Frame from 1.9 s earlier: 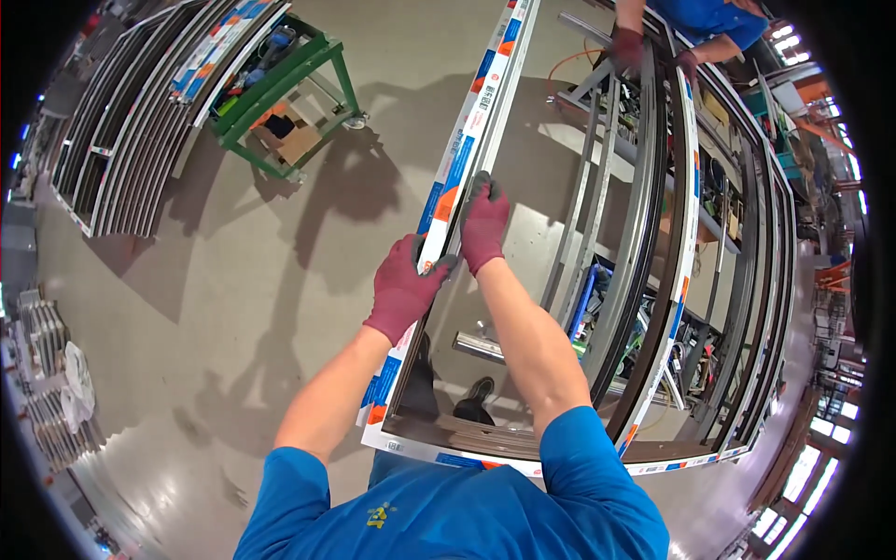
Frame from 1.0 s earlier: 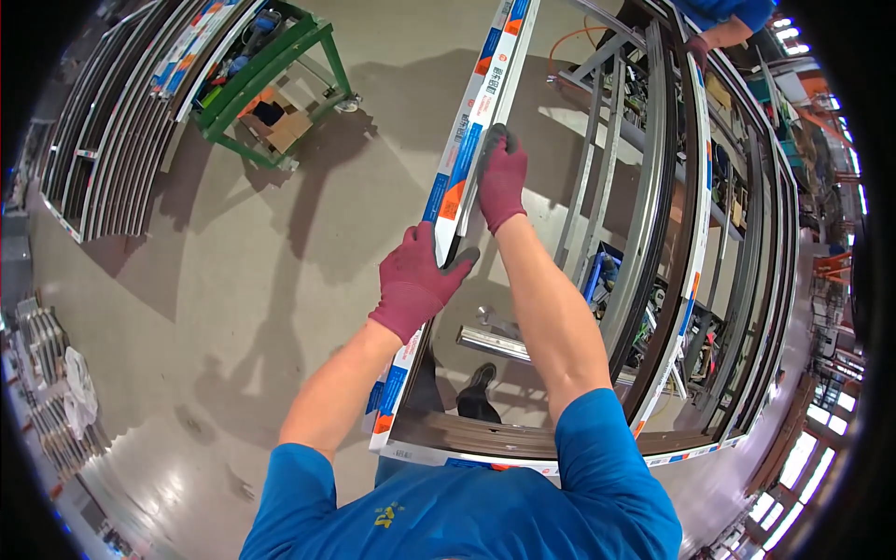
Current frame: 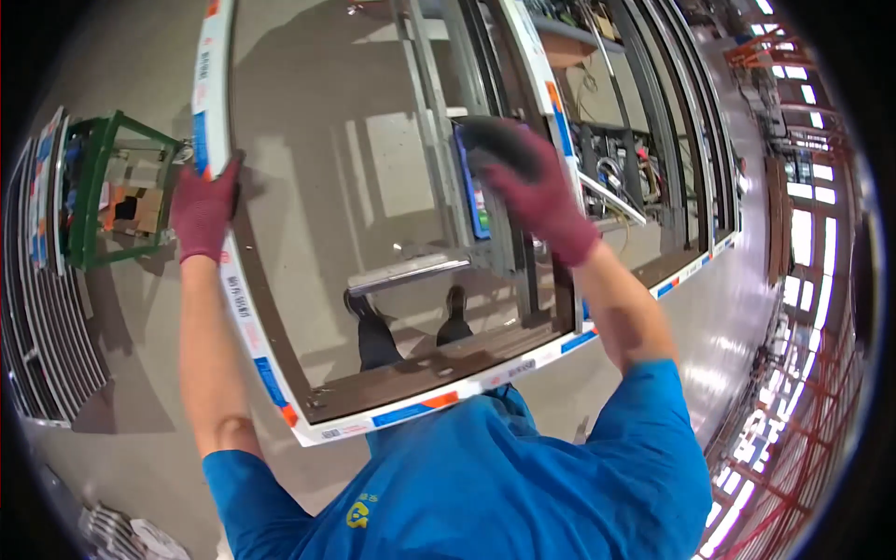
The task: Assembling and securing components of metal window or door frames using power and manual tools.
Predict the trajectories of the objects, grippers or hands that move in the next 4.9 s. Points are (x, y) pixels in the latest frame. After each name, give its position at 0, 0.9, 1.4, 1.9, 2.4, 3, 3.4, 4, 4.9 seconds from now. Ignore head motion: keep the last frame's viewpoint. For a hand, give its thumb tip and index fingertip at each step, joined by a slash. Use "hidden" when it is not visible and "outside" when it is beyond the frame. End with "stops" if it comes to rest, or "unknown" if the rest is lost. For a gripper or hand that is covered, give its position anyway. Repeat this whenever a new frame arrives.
wooden-handled hammer: hidden (613, 179) (645, 171) (623, 216) (590, 156) (607, 118) (639, 98) (548, 101) (513, 80)
small white block: hidden (613, 182) (652, 180) (625, 234) (502, 208) (520, 131) (530, 115) (536, 121) (536, 118)
left hand: (235, 164)/(198, 177) (553, 341)/(530, 333) (608, 273)/(587, 249) (617, 233)/(599, 227) (510, 216)/(482, 216) (532, 129)/(514, 136) (542, 117)/(530, 127) (552, 118)/(530, 125) (563, 116)/(537, 122)
right hand: (482, 156)/(474, 121) (605, 189)/(615, 184) (644, 190)/(643, 174) (644, 235)/(617, 196) (614, 152)/(591, 138) (640, 117)/(621, 97) (664, 102)/(651, 81) (589, 82)/(593, 69) (554, 63)/(562, 50)

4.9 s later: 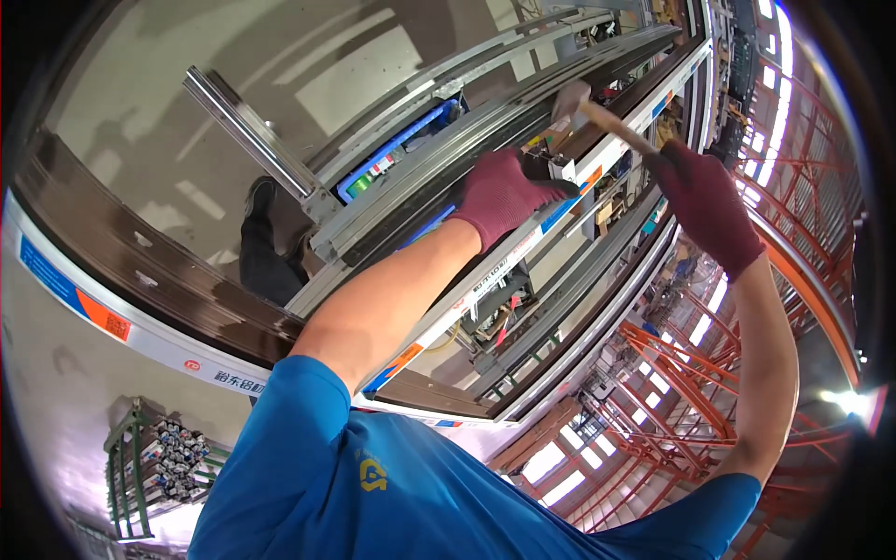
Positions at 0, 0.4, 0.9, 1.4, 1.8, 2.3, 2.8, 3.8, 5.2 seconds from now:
blue electric drill with yellow tape: (451, 158) (451, 158) (451, 158) (451, 158) (451, 158) (451, 158) (451, 158) (540, 351) outside
wooden-handled hammer: (610, 123) (570, 110) (568, 79) (650, 96) (588, 294) (503, 298) (491, 308) hidden hidden
small white block: (561, 171) (560, 168) (558, 167) (557, 168) (565, 337) (498, 312) (485, 303) hidden hidden
left hand: (573, 201)/(535, 177) (576, 197)/(535, 176) (575, 195)/(540, 173) (558, 184)/(525, 165) (549, 341)/(531, 297) (393, 331)/(412, 293) (338, 330)/(320, 294) (442, 401)/(467, 363) unknown
right hand: (651, 165)/(662, 171) (622, 131)/(633, 132) (623, 117)/(624, 111) (674, 159)/(670, 148) (529, 349)/(561, 315) (487, 314)/(494, 311) (457, 262)/(470, 250) (490, 392)/(505, 368) outside

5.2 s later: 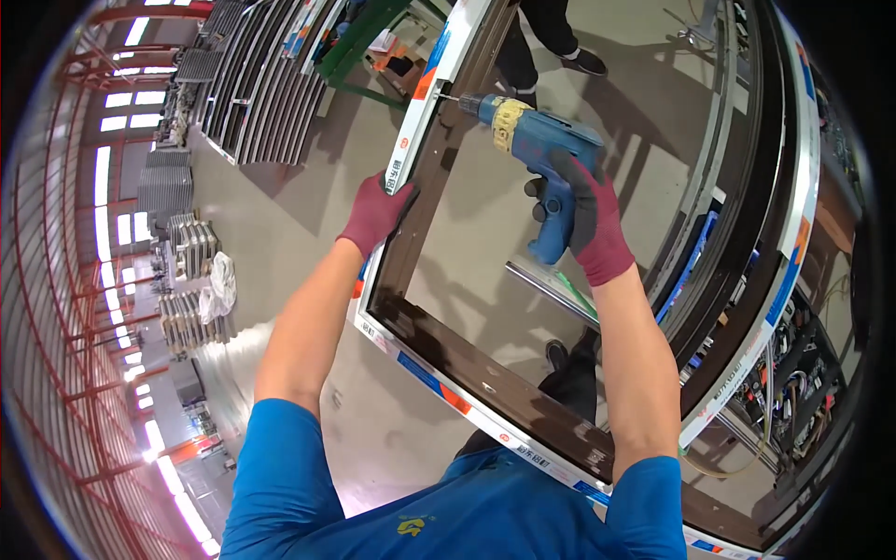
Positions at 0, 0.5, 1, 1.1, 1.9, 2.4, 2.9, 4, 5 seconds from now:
blue electric drill with yellow tape: (543, 144) (540, 139) (536, 137) (538, 135) (518, 126) (560, 153) (546, 145) (539, 134) (595, 215)
left hand: (411, 185)/(402, 178) (407, 192)/(398, 189) (406, 193)/(397, 192) (406, 195)/(397, 192) (408, 190)/(395, 185) (407, 194)/(398, 195) (403, 196)/(395, 202) (403, 197)/(392, 200) (602, 357)/(583, 198)
right hand: (561, 152)/(548, 148) (564, 153)/(548, 149) (553, 159)/(546, 156) (558, 157)/(549, 153) (528, 144)/(524, 141) (580, 180)/(572, 174) (564, 165)/(559, 159) (553, 148)/(549, 147) (574, 293)/(642, 234)

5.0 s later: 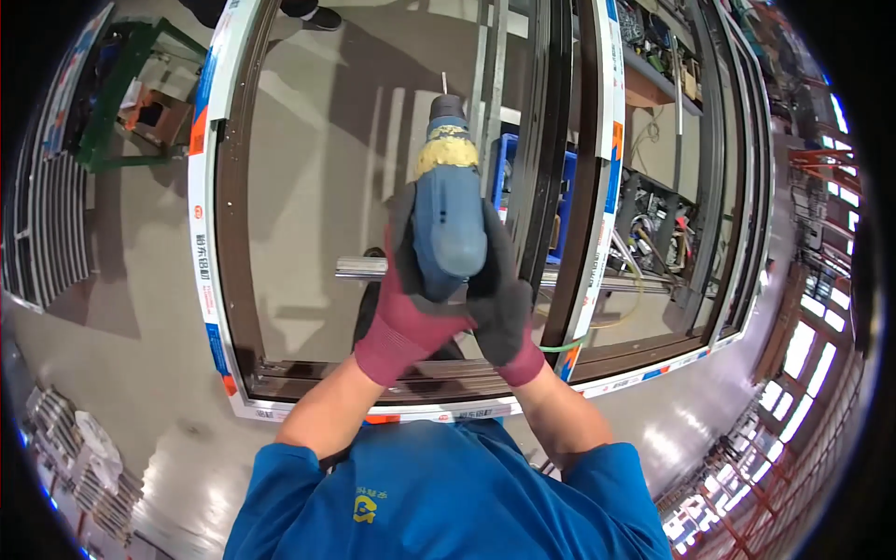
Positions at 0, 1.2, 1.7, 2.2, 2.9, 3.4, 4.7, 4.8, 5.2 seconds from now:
blue electric drill with yellow tape: (448, 210) (490, 169) (486, 158) stops
left hand: (502, 318)/(418, 192) (472, 199)/(484, 197) (465, 177)/(476, 183) (474, 173)/(486, 186) (477, 169)/(485, 189) (479, 169)/(487, 188) (466, 175)/(482, 189) (465, 175)/(480, 193) (464, 168)/(481, 199)
right hand: (460, 287)/(480, 198) (590, 246)/(616, 224) stops

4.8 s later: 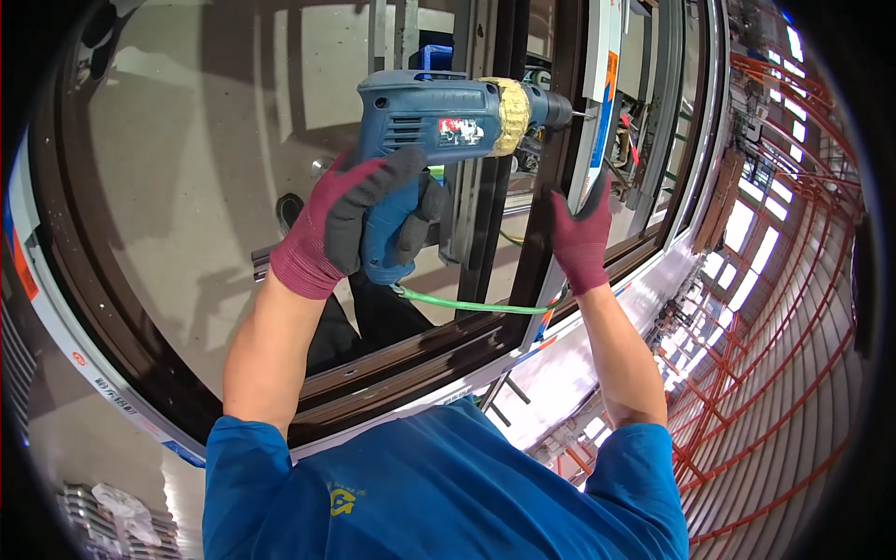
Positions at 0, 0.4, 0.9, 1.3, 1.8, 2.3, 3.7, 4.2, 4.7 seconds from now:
blue electric drill with yellow tape: (437, 120) (433, 120) (433, 118) (429, 122) (430, 138) (422, 147) (430, 153) (432, 159) (434, 138)
left hand: (400, 153)/(423, 166) (399, 145)/(426, 177) (403, 142)/(426, 185) (393, 139)/(425, 163) (389, 153)/(435, 176) (381, 175)/(424, 194) (387, 173)/(435, 185) (391, 177)/(440, 198) (390, 158)/(430, 188)

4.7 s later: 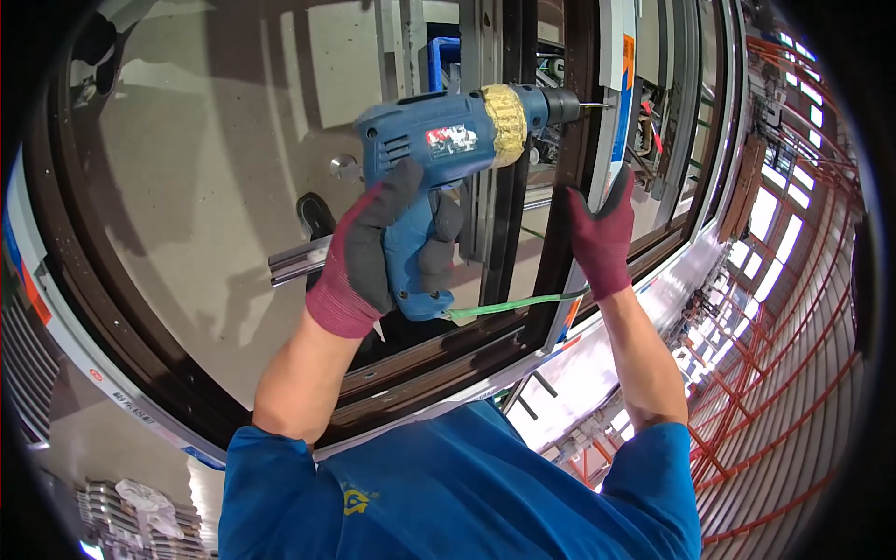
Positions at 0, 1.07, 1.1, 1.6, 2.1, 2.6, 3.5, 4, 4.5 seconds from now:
blue electric drill with yellow tape: (441, 137) (468, 101) (468, 101) (520, 98) (517, 109) (458, 77) (680, 271) (511, 85) (553, 94)
left hand: (395, 161)/(440, 190) (435, 133)/(448, 163) (434, 132)/(446, 161) (457, 128)/(478, 147) (432, 128)/(457, 151) (366, 91)/(418, 115) (619, 302)/(615, 256) (549, 301)/(564, 273) (537, 302)/(548, 275)
right hand: (571, 188)/(604, 163) (565, 189)/(613, 159) (565, 189)/(612, 159) (567, 191)/(609, 164) (564, 187)/(599, 155) (561, 166)/(598, 143) (610, 311)/(607, 276) (485, 132)/(488, 124) (606, 124)/(604, 116)

